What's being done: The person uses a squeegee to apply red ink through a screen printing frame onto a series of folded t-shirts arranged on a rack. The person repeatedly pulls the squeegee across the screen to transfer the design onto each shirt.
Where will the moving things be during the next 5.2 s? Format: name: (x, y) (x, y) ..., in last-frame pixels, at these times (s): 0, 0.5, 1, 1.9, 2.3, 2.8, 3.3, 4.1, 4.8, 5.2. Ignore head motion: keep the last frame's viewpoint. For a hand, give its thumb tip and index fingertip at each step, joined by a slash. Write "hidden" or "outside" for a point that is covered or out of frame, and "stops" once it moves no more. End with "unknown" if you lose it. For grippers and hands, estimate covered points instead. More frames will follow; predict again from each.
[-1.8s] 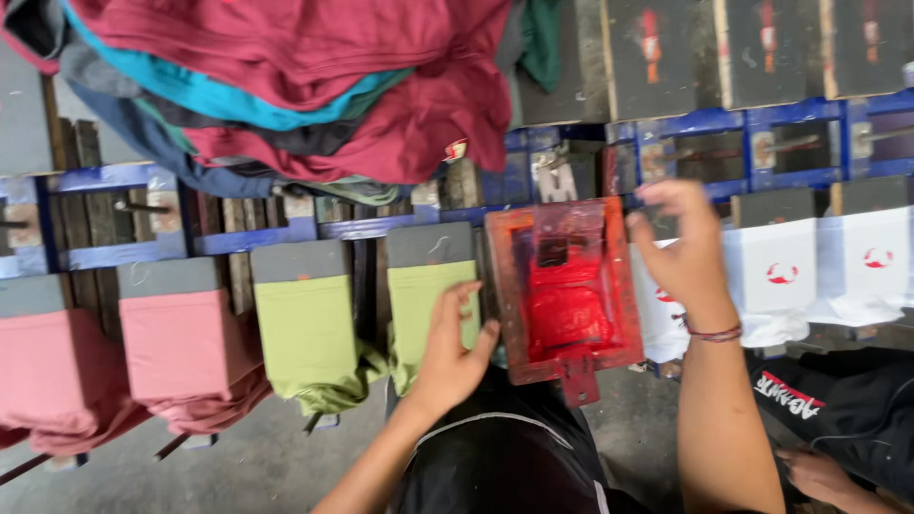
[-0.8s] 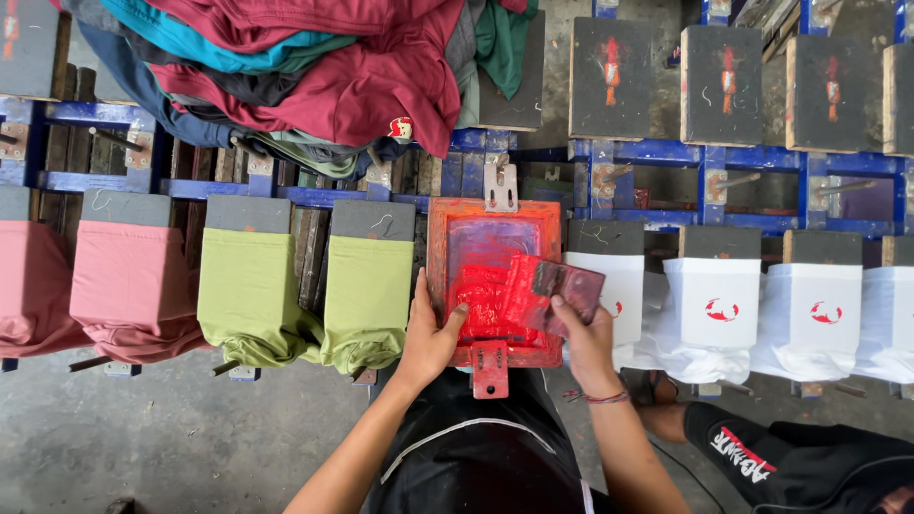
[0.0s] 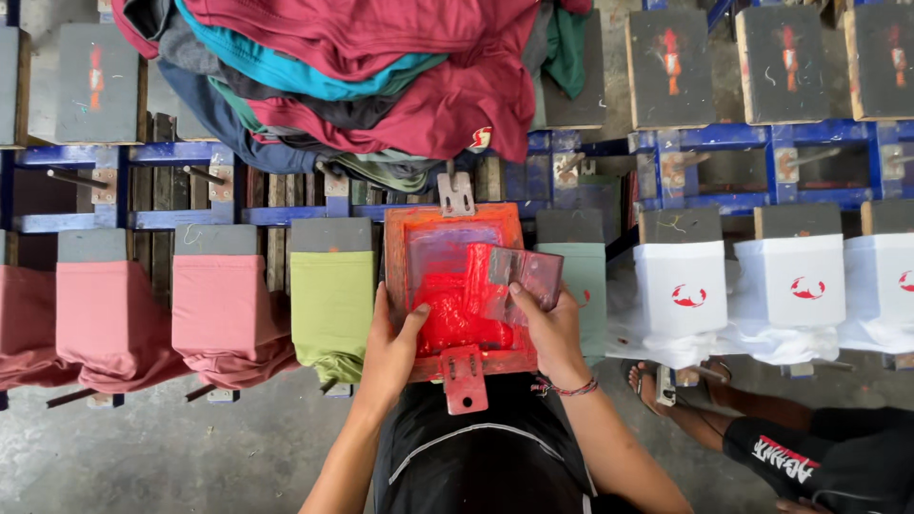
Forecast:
red-orange screen printing frame: (460, 290) (448, 273) (443, 272) (433, 271) (434, 271) (439, 272) (438, 271) (438, 273) (360, 307) (319, 280)
ink-stained squeegee: (514, 284) (505, 282) (449, 262) (490, 282) (428, 283) (431, 310) (444, 339) (449, 337) (378, 359) (336, 326)
left hand: (428, 304)/(383, 283) (421, 311)/(379, 276) (416, 309)/(380, 273) (397, 303)/(379, 271) (382, 310)/(377, 284) (384, 318)/(382, 294) (391, 313)/(382, 289) (434, 343)/(376, 291) (339, 358)/(299, 326) (293, 316)/(264, 293)
right hand: (503, 282)/(516, 285) (502, 287)/(514, 286) (464, 276)/(460, 256) (484, 299)/(509, 284) (449, 293)/(443, 284) (443, 312)/(436, 313) (470, 344)/(442, 321) (452, 380)/(491, 275) (416, 346)/(456, 286) (368, 307)/(412, 266)

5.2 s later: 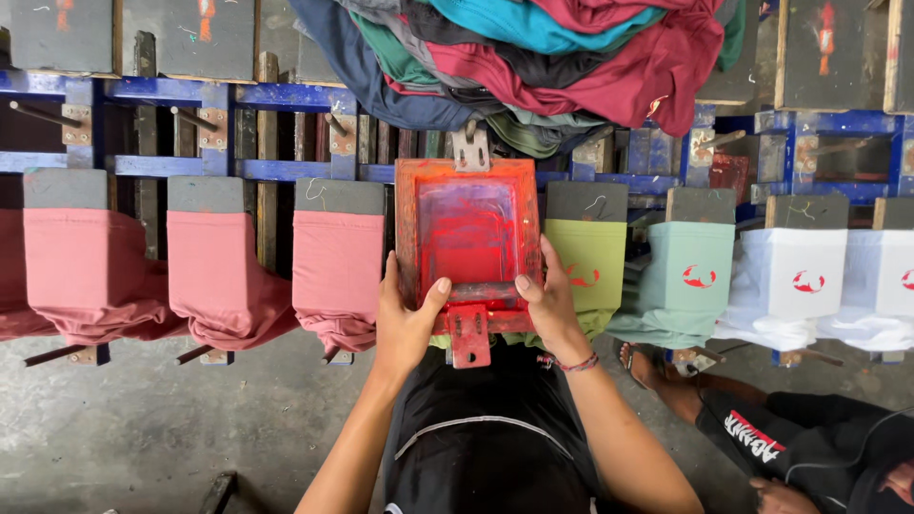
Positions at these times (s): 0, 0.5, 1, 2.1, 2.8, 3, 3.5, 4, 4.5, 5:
red-orange screen printing frame: (468, 246) (466, 242) (465, 243) (458, 244) (354, 270) (329, 252) (329, 243) stops
ink-stained squeegee: (480, 294) (473, 304) (467, 297) (459, 306) (359, 325) (328, 302) (324, 308) (325, 282) (315, 257) (318, 310)
left hand: (449, 283)/(392, 255) (440, 299)/(386, 252) (441, 305)/(391, 255) (442, 311)/(388, 251) (311, 316)/(272, 288) (283, 279)/(253, 255) (297, 309)/(257, 253) (292, 293)/(259, 246) (290, 310)/(259, 248) (300, 323)/(255, 251)
right hand: (516, 276)/(538, 235) (503, 304)/(531, 236) (477, 307)/(469, 293) (483, 321)/(535, 246) (397, 306)/(433, 250) (367, 283)/(418, 242) (359, 311)/(416, 240) (343, 294)/(334, 281) (350, 272)/(330, 252) (345, 324)/(409, 242)

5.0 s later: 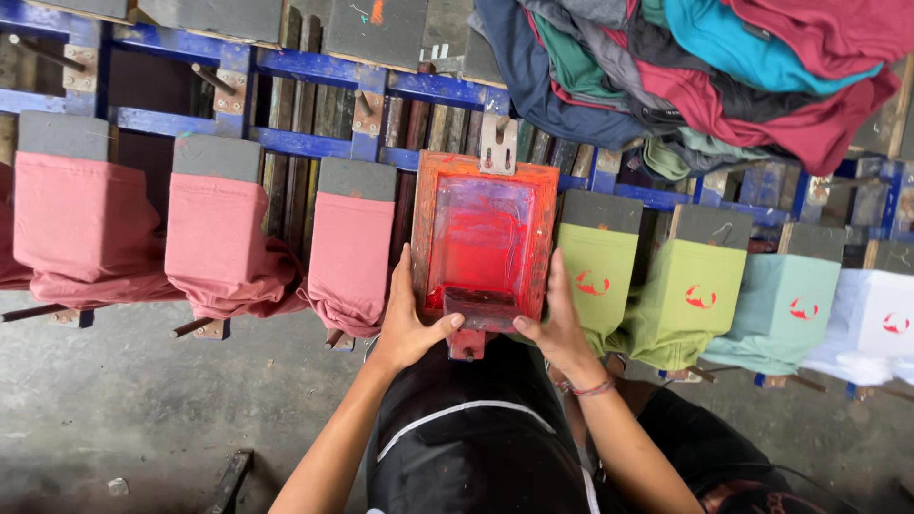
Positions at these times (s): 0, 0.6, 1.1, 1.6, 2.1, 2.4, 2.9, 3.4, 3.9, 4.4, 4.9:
red-orange screen printing frame: (483, 243) (367, 245) (346, 226) (346, 223) (339, 224) (337, 221) (336, 221) (333, 220) (335, 221) (345, 223) (233, 229)
ink-stained squeegee: (480, 308) (362, 308) (336, 286) (326, 283) (362, 234) (385, 262) (320, 256) (337, 251) (331, 278) (339, 288) (238, 287)
left hand: (463, 320)/(404, 241) (331, 308)/(283, 246) (306, 283)/(266, 224) (315, 288)/(269, 224) (287, 272)/(270, 222) (280, 270)/(270, 223) (257, 260)/(269, 225) (254, 259)/(268, 227) (288, 284)/(268, 225) (314, 300)/(273, 228) (205, 289)/(160, 236)
right hand: (501, 324)/(556, 249) (400, 305)/(460, 236) (377, 287)/(435, 226) (321, 302)/(384, 217) (376, 259)/(379, 240) (376, 284)/(408, 271) (344, 269)/(342, 262) (366, 266)/(339, 251) (356, 282)/(329, 260) (343, 296)/(420, 225) (248, 277)/(333, 210)

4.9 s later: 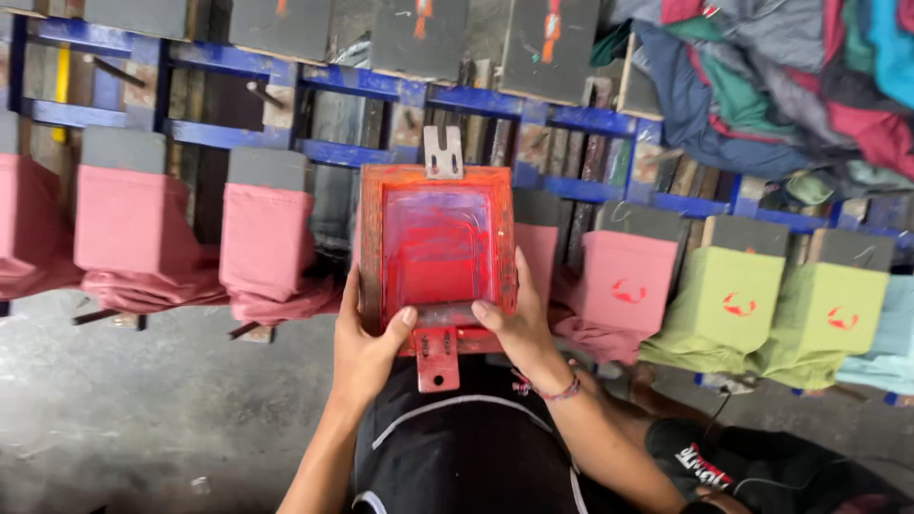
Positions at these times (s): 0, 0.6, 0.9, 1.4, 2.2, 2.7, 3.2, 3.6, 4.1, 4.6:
red-orange screen printing frame: (437, 260) (382, 239) (385, 244) (388, 243) (384, 237) (355, 243) (245, 223) (241, 219) (248, 223) (237, 224)
ink-stained squeegee: (446, 314) (382, 292) (387, 307) (389, 261) (378, 304) (354, 315) (244, 277) (234, 287) (245, 244) (224, 266)
left hand: (423, 317)/(359, 264) (352, 289)/(308, 242) (357, 310)/(311, 245) (353, 301)/(317, 243) (357, 313)/(310, 241) (325, 332)/(279, 256) (196, 265)/(172, 223) (197, 292)/(171, 225) (207, 289)/(184, 227) (192, 300)/(177, 227)
right hand: (469, 307)/(514, 240) (412, 295)/(467, 242) (417, 313)/(470, 244) (402, 285)/(393, 283) (368, 350)/(409, 241) (383, 325)/(447, 242) (272, 267)/(346, 225) (258, 300)/(336, 225) (268, 268)/(257, 262) (254, 272)/(237, 252)

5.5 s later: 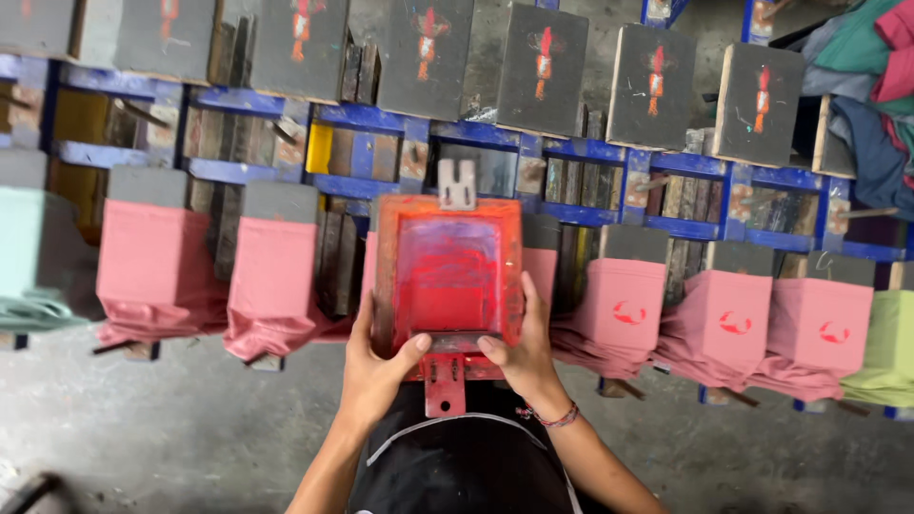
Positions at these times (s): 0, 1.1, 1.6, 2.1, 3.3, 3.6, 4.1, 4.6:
red-orange screen printing frame: (448, 287) (397, 259) (397, 259) (396, 261) (259, 241) (263, 246) (262, 243) (254, 246)
ink-stained squeegee: (457, 343) (382, 321) (392, 322) (398, 326) (259, 293) (262, 309) (274, 257) (255, 299)
left hand: (443, 342)/(378, 290) (372, 319)/(325, 262) (364, 322)/(327, 264) (376, 337)/(324, 265) (213, 288)/(191, 248) (224, 310)/(193, 251) (218, 309)/(196, 249) (214, 322)/(190, 248)
right hand: (483, 348)/(537, 274) (366, 351)/(437, 248) (411, 322)/(392, 302) (418, 344)/(398, 314) (282, 283)/(349, 241) (287, 310)/(356, 246) (292, 277)/(277, 261) (278, 304)/(258, 283)

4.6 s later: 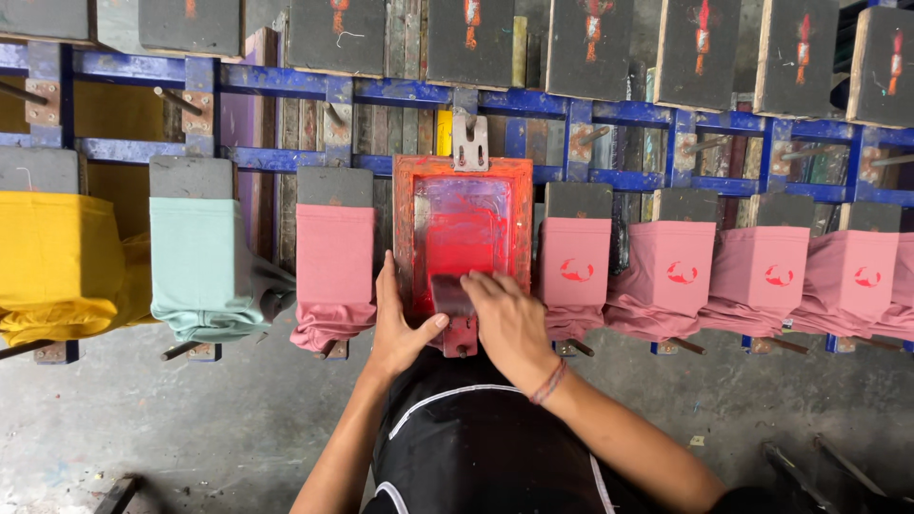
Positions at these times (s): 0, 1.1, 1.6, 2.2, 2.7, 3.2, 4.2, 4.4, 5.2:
red-orange screen printing frame: (461, 241) (332, 255) (325, 242) (326, 235) (321, 235) (320, 240) (173, 231) (167, 236) (174, 234)
ink-stained squeegee: (463, 293) (340, 303) (332, 301) (336, 282) (320, 254) (323, 306) (179, 290) (171, 303) (181, 286)
left hand: (447, 318)/(386, 247) (302, 298)/(249, 260) (292, 297)/(248, 252) (301, 301)/(254, 245) (283, 313)/(252, 245) (296, 316)/(252, 246) (124, 286)/(103, 239) (131, 311)/(98, 248) (127, 312)/(108, 249)
right hand: (489, 295)/(462, 277) (368, 284)/(414, 234) (365, 291)/(414, 227) (344, 304)/(329, 274) (334, 270)/(313, 253) (323, 328)/(400, 232) (200, 284)/(280, 222) (188, 314)/(269, 228) (201, 293)/(187, 286)

